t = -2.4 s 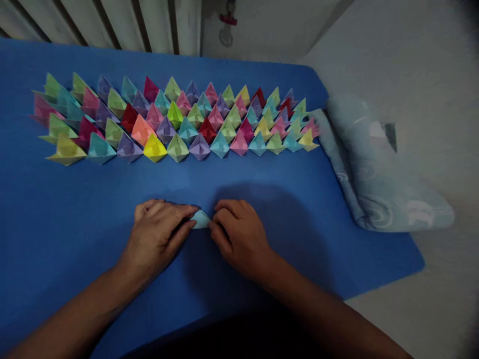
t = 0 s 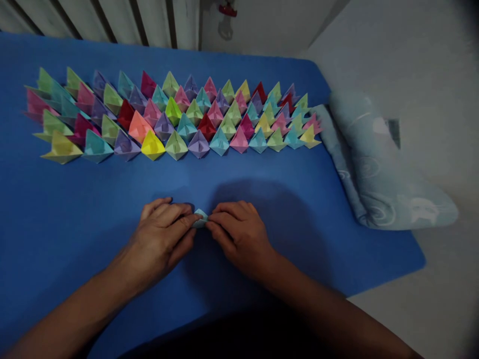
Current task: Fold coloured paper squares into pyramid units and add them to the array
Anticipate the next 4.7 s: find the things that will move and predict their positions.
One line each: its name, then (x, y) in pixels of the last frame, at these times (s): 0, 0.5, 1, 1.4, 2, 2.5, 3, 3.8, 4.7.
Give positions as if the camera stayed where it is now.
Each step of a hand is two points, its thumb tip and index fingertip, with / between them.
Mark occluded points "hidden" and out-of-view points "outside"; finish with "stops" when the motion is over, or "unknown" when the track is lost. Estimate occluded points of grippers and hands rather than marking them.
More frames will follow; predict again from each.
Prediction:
left hand: (192, 227)/(203, 218) (197, 220)/(199, 219) (197, 218)/(198, 211) (194, 222)/(205, 218) (194, 216)/(195, 214) (182, 220)/(185, 214) (186, 219)/(185, 213) (183, 223)/(197, 216) (196, 223)/(197, 222)
right hand: (208, 221)/(207, 222) (209, 217)/(210, 222) (209, 215)/(212, 223) (210, 220)/(211, 222) (203, 217)/(197, 221) (196, 217)/(197, 216) (194, 221)/(199, 216) (211, 222)/(216, 217) (207, 190)/(211, 188)

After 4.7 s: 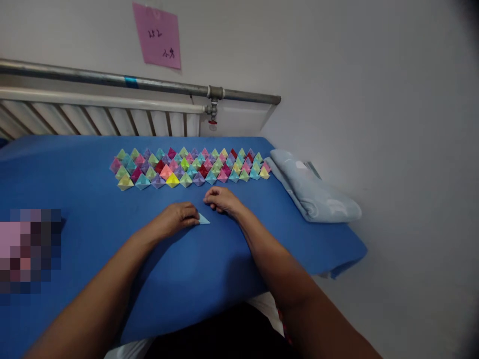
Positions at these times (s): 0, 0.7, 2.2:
light blue folded paper: (202, 219) (190, 207) (191, 204)
left hand: (198, 219)/(198, 223) (188, 206)/(190, 201) (194, 209)/(187, 218)
right hand: (204, 201)/(207, 199) (191, 206)/(192, 203) (190, 199)/(193, 203)

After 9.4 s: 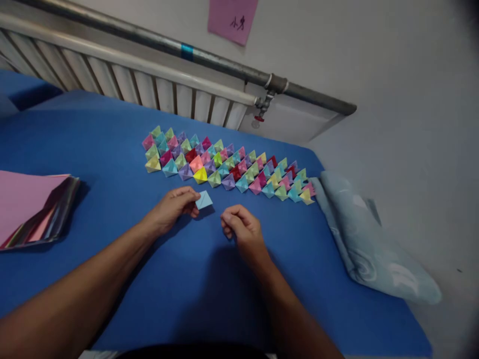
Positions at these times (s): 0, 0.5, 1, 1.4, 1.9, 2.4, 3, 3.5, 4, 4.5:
light blue folded paper: (204, 200) (217, 213) (207, 216) (210, 268) (215, 297) stops
left hand: (204, 195)/(197, 202) (219, 209)/(210, 219) (217, 213)/(205, 215) (227, 262)/(209, 259) (200, 305)/(213, 304) (210, 308)/(214, 301) (209, 302)/(215, 299) (209, 300)/(212, 297) (213, 290)/(207, 298) (210, 283)/(204, 291)
right hand: (225, 208)/(225, 215) (216, 214)/(218, 220) (217, 216)/(218, 218) (217, 277)/(210, 274) (224, 308)/(214, 304) (222, 310)/(217, 305) (222, 306)/(218, 305) (219, 302)/(216, 301) (223, 295)/(223, 299) (223, 289)/(225, 300)

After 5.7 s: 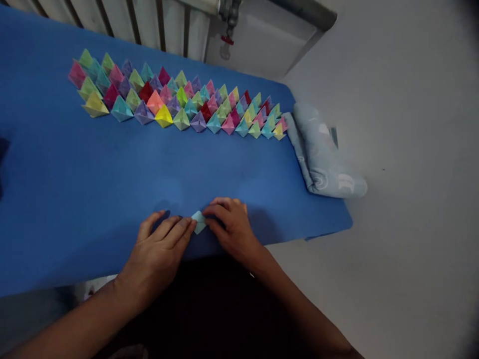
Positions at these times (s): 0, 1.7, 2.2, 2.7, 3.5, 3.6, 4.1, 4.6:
light blue folded paper: (198, 222) (204, 228) (199, 212) (193, 191) (204, 206) (203, 208) (200, 216) (196, 218)
left hand: (178, 237)/(199, 224) (196, 223)/(205, 216) unknown
right hand: (207, 217)/(201, 215) (229, 219)/(213, 214) unknown

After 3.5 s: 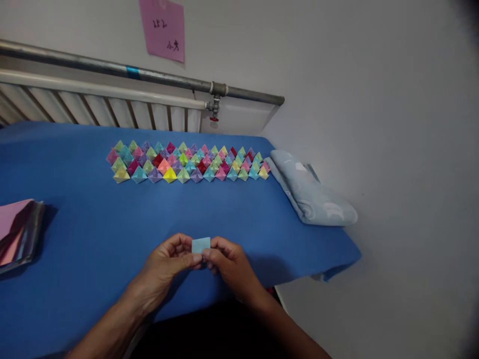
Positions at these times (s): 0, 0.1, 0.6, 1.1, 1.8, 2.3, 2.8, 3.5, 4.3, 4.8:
light blue folded paper: (201, 246) (200, 247) (198, 256) (196, 260) (197, 268) (195, 264) (195, 261) (195, 264) stops
left hand: (204, 254)/(194, 247) (202, 252)/(198, 249) (201, 257)/(198, 260) (192, 260)/(196, 265) (188, 275)/(196, 271) (190, 269)/(192, 268) (191, 260)/(188, 270) (190, 260)/(184, 272) (188, 270)/(189, 269) (189, 270)/(187, 272)
right hand: (204, 249)/(207, 259) (204, 251)/(207, 261) (200, 258)/(202, 265) (201, 259)/(195, 257) (204, 276)/(199, 270) (202, 266)/(200, 269) (202, 261)/(202, 266) (201, 260)/(205, 266) (203, 260)/(195, 263) (202, 262)/(194, 264)

